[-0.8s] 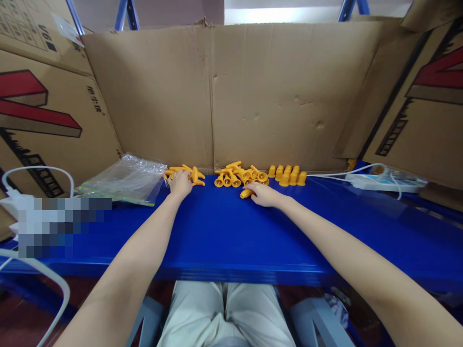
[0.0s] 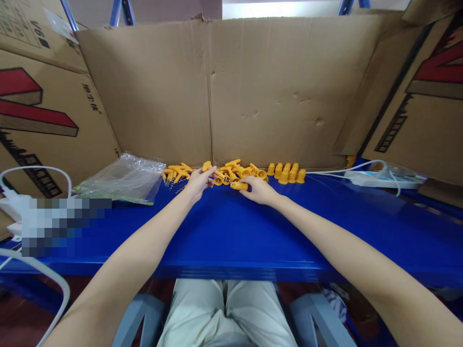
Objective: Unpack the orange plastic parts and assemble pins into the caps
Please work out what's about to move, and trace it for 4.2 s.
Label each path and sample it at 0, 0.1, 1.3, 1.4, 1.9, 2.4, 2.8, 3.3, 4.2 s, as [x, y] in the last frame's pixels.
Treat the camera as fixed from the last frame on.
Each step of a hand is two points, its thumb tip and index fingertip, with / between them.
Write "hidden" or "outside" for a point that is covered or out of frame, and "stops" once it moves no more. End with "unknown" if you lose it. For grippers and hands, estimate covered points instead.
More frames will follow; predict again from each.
orange T-handle corkscrew pin: [208, 170] [208, 170] [221, 175] [221, 175] [220, 178] [217, 183] stops
left hand: [216, 167]/[214, 171] [216, 167]/[214, 171] [223, 183]/[218, 166] [223, 181]/[219, 171] [219, 186]/[217, 169] [218, 190]/[218, 182] [217, 189]/[216, 181] stops
right hand: [241, 190]/[236, 184] [241, 190]/[236, 184] [244, 187]/[239, 181] [245, 187]/[239, 181] [242, 189]/[237, 182] [242, 190]/[238, 178] [240, 178]/[239, 177] [239, 185]/[238, 178] [238, 186]/[239, 177]

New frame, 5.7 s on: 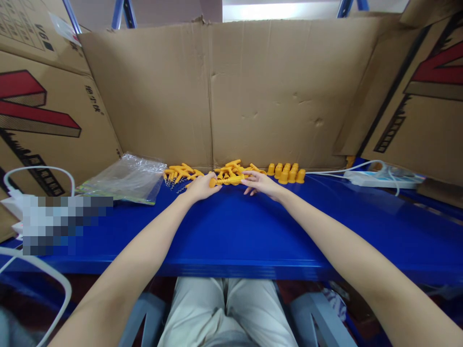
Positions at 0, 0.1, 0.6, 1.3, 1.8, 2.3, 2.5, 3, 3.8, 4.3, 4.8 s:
right hand: [240, 179]/[239, 174] [240, 180]/[239, 175] [240, 179]/[239, 179] [237, 185]/[237, 177] [239, 189]/[239, 184] [240, 187]/[242, 182] [238, 183]/[242, 180] [236, 181]/[242, 187] [235, 183]/[242, 190] [235, 187]/[240, 184] [236, 187]/[242, 188]

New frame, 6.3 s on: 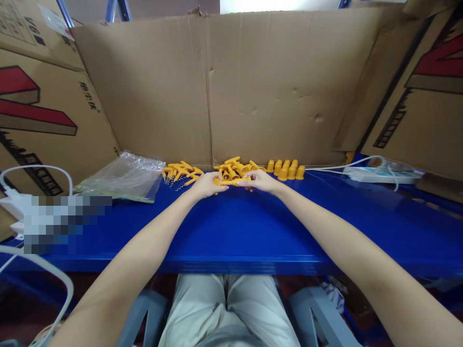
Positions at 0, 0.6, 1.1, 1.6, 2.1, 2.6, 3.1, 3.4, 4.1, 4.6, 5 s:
orange plastic cap: [242, 181] [240, 182] [240, 182] [240, 181] [241, 182] [241, 181] [240, 182] [240, 182] [251, 161] [233, 168] hidden
orange T-handle corkscrew pin: [220, 182] [220, 182] [219, 182] [219, 182] [220, 182] [220, 181] [220, 181] [221, 181] [232, 158] stops
left hand: [229, 188]/[220, 184] [226, 188]/[220, 183] [227, 187]/[220, 183] [227, 188]/[220, 184] [226, 188]/[220, 184] [226, 187]/[220, 183] [226, 185]/[219, 180] [225, 185]/[219, 177] [221, 181]/[218, 177] [222, 184]/[218, 187] [222, 187]/[220, 189]
right hand: [237, 184]/[242, 186] [235, 183]/[243, 187] [234, 181]/[240, 184] [234, 182]/[239, 184] [235, 185]/[240, 185] [234, 185]/[241, 185] [235, 182]/[239, 185] [235, 182]/[239, 185] [249, 155]/[250, 155] [234, 167]/[228, 165] [224, 170]/[224, 170]

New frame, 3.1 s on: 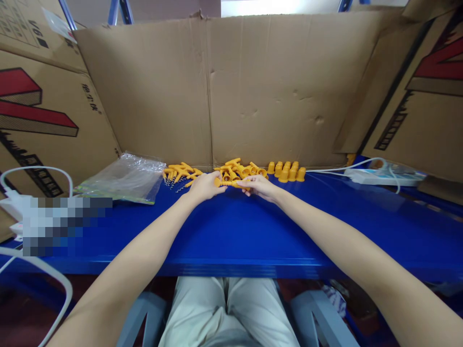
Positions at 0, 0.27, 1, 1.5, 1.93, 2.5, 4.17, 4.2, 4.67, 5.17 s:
orange plastic cap: [240, 184] [241, 184] [251, 162] [233, 170] hidden hidden [228, 170] [228, 171] [234, 171] hidden
orange T-handle corkscrew pin: [221, 183] [221, 183] [232, 160] [228, 161] [228, 161] [231, 163] [231, 163] [231, 163] [235, 162] [226, 164]
left hand: [226, 187]/[220, 182] [226, 186]/[220, 179] [222, 182]/[219, 178] [222, 186]/[218, 188] [223, 189]/[220, 191] [224, 190]/[221, 192] [220, 174]/[226, 168] [221, 174]/[227, 168] [230, 171]/[236, 167] [231, 172]/[233, 169]
right hand: [235, 184]/[239, 187] [235, 184]/[239, 186] [250, 157]/[251, 157] [235, 169]/[229, 167] [225, 171]/[225, 172] [276, 168]/[273, 163] [274, 184]/[278, 181] stops

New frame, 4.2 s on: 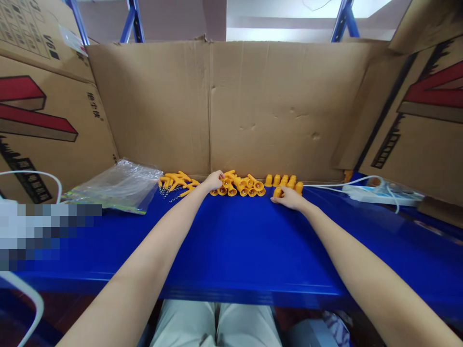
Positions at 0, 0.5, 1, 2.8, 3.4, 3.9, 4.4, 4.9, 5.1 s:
orange plastic cap: [278, 194] [277, 194] [277, 194] hidden [255, 196] [237, 198] [238, 196] stops
orange T-handle corkscrew pin: [187, 193] [187, 193] [187, 193] [195, 174] [201, 187] [206, 189] [214, 194] stops
left hand: [219, 185]/[224, 179] [227, 182]/[234, 179] [228, 183]/[230, 181] [197, 172]/[189, 163] [202, 183]/[201, 177] [206, 185]/[206, 178] [215, 200]/[217, 184] [211, 199]/[213, 193] [212, 199]/[214, 193]

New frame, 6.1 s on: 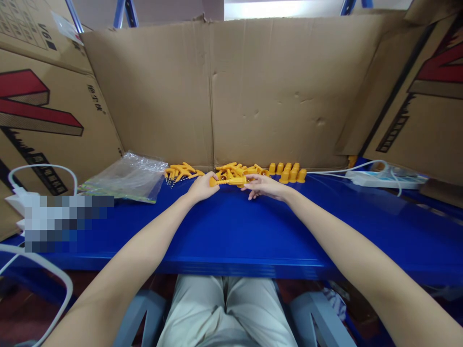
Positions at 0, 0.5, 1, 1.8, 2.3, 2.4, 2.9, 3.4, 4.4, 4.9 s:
left hand: [217, 187]/[218, 182] [218, 188]/[218, 182] [219, 188]/[220, 183] [224, 187]/[223, 181] stops

